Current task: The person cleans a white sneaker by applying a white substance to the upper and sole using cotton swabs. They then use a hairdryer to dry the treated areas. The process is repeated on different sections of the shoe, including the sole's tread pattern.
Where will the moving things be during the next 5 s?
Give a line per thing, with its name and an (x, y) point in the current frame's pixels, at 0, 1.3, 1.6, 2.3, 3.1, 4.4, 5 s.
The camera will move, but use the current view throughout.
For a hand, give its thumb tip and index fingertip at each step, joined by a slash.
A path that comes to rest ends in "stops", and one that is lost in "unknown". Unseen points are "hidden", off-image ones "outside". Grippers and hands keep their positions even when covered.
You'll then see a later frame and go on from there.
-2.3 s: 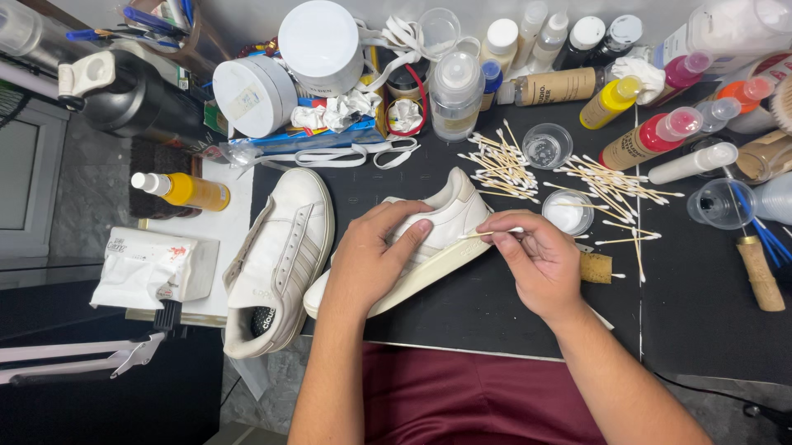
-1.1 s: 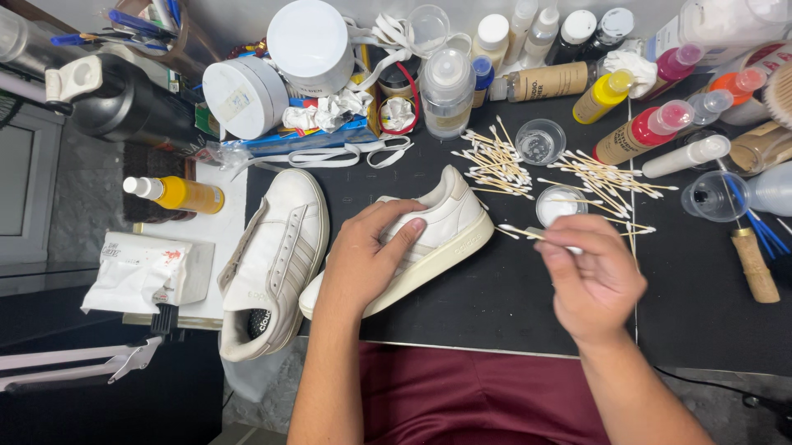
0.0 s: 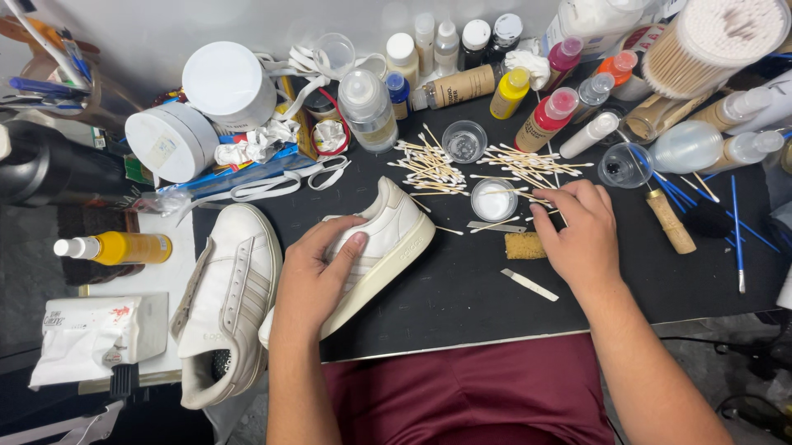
white sneaker with cream sole: (365, 257) (319, 287) (306, 288) (300, 296) (297, 294) stops
white and gold hairdryer: hidden hidden hidden (428, 264) (425, 245) (414, 249) (417, 245)
wooden cotton swab: (527, 195) (489, 189) (489, 189) hidden hidden hidden hidden
left hand: (363, 237)/(360, 221) (324, 274)/(313, 254) (297, 270)/(290, 253) (293, 273)/(288, 256) stops

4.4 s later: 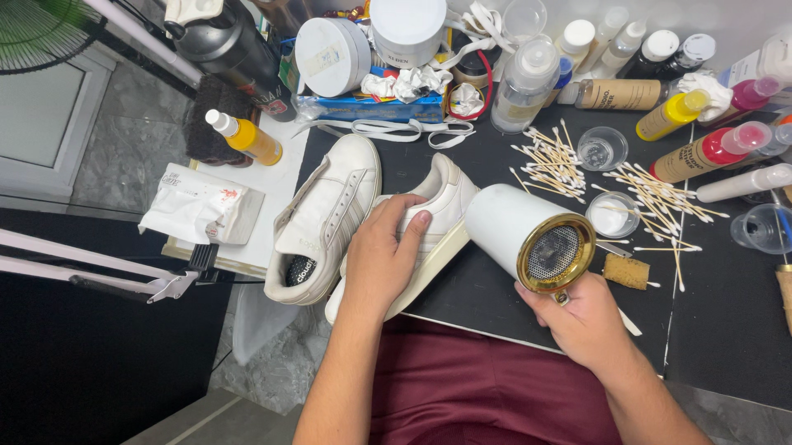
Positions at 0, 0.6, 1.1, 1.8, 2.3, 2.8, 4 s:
white and gold hairdryer: (531, 240) (535, 237) (527, 238) (518, 243) (522, 238) (539, 230) (542, 225)
right hand: (524, 290)/(523, 291) (527, 287)/(530, 299) (523, 289)/(524, 296) (519, 293)/(520, 302) (518, 289)/(520, 297) (530, 280)/(529, 274) (534, 274)/(551, 252)

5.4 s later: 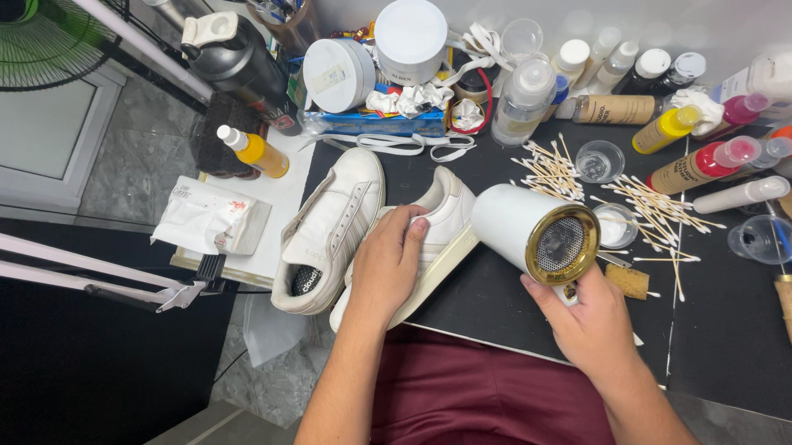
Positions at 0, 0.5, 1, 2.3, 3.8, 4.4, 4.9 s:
white and gold hairdryer: (537, 236) (530, 239) (524, 238) (534, 236) (528, 250) stops
right hand: (532, 283)/(546, 261) (530, 290)/(535, 267) (554, 301)/(530, 272) (560, 294)/(546, 265) (554, 306)/(543, 275) stops

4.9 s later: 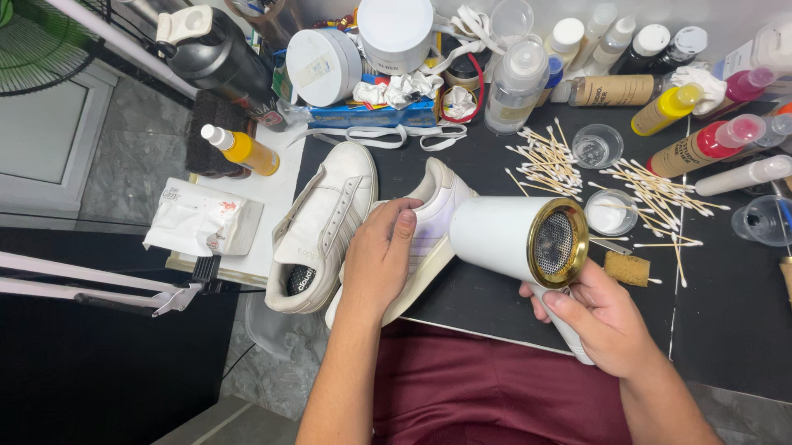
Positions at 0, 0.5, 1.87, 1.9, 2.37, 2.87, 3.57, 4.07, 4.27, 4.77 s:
white sneaker with cream sole: (410, 239) (410, 239) (410, 238) (410, 238) (408, 240) (414, 244) (480, 250) (471, 251) (483, 252) (486, 250)
white and gold hairdryer: (521, 242) (517, 247) (520, 242) (521, 241) (520, 239) (561, 277) (741, 329) outside outside outside
left hand: (411, 209)/(418, 204) (411, 211)/(419, 204) (411, 210)/(419, 199) (411, 210)/(418, 199) (409, 212)/(415, 200) (409, 210)/(413, 205) (471, 228)/(474, 221) (495, 234)/(486, 225) (506, 237)/(495, 229) (516, 232)/(500, 222)
right hand: (554, 297)/(537, 266) (550, 299)/(533, 267) (564, 287)/(536, 270) (563, 287)/(535, 270) (564, 289)/(539, 275) (616, 328)/(589, 309) (763, 348)/outside outside outside outside

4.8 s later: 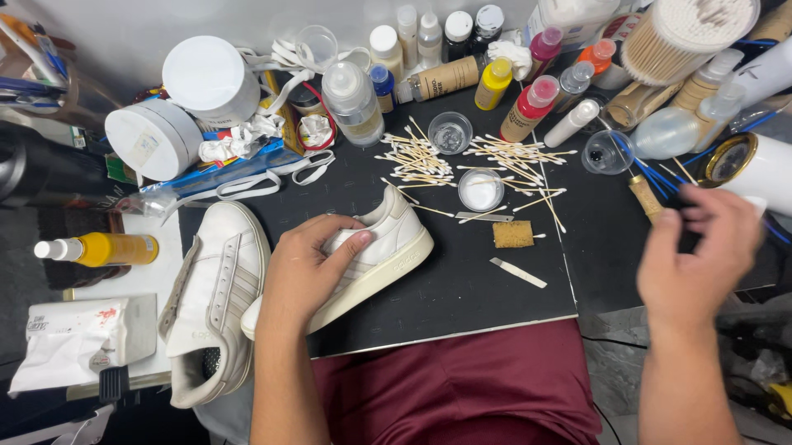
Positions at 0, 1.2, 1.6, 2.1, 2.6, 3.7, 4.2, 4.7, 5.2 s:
white sneaker with cream sole: (353, 262) (338, 257) (339, 255) (338, 255) (331, 257) (325, 261) stops
wooden cotton swab: hidden (489, 188) (486, 184) (481, 185) (474, 193) (399, 238) stops
left hand: (369, 236)/(359, 229) (357, 233)/(349, 221) (357, 232)/(349, 220) (357, 231)/(349, 221) (337, 227)/(344, 221) (329, 226)/(340, 222) stops
right hand: (654, 218)/(679, 194) (508, 192)/(503, 183) (496, 192)/(495, 185) (481, 194)/(478, 183) (485, 189)/(482, 187) (410, 223)/(404, 227) stops

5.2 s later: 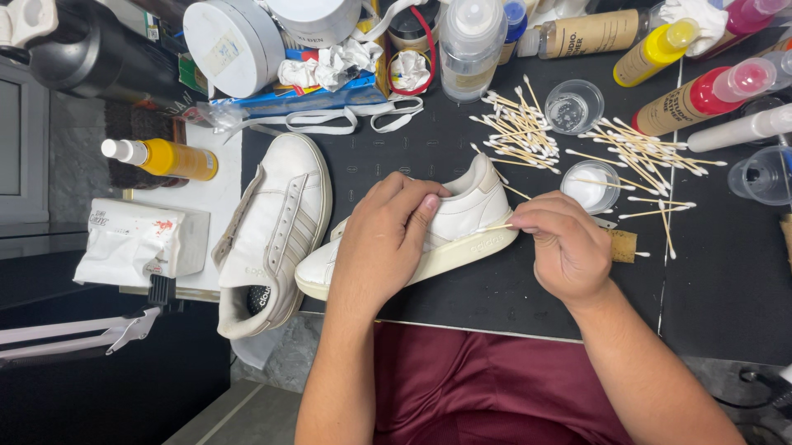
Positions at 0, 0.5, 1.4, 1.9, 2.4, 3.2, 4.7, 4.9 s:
wooden cotton swab: (501, 226) (603, 192) (596, 187) stops
wooden cotton swab: hidden hidden hidden (677, 157) (694, 171) (500, 227) stops
left hand: (434, 197)/(444, 193) (482, 275)/(455, 190) (472, 279)/(467, 195) (475, 275)/(470, 191) (472, 274)/(465, 187) stops
right hand: (525, 212)/(523, 214) (618, 207)/(618, 203) (674, 200)/(681, 192) (690, 169)/(693, 161) (692, 198)/(706, 189) (508, 232)/(511, 220) stops

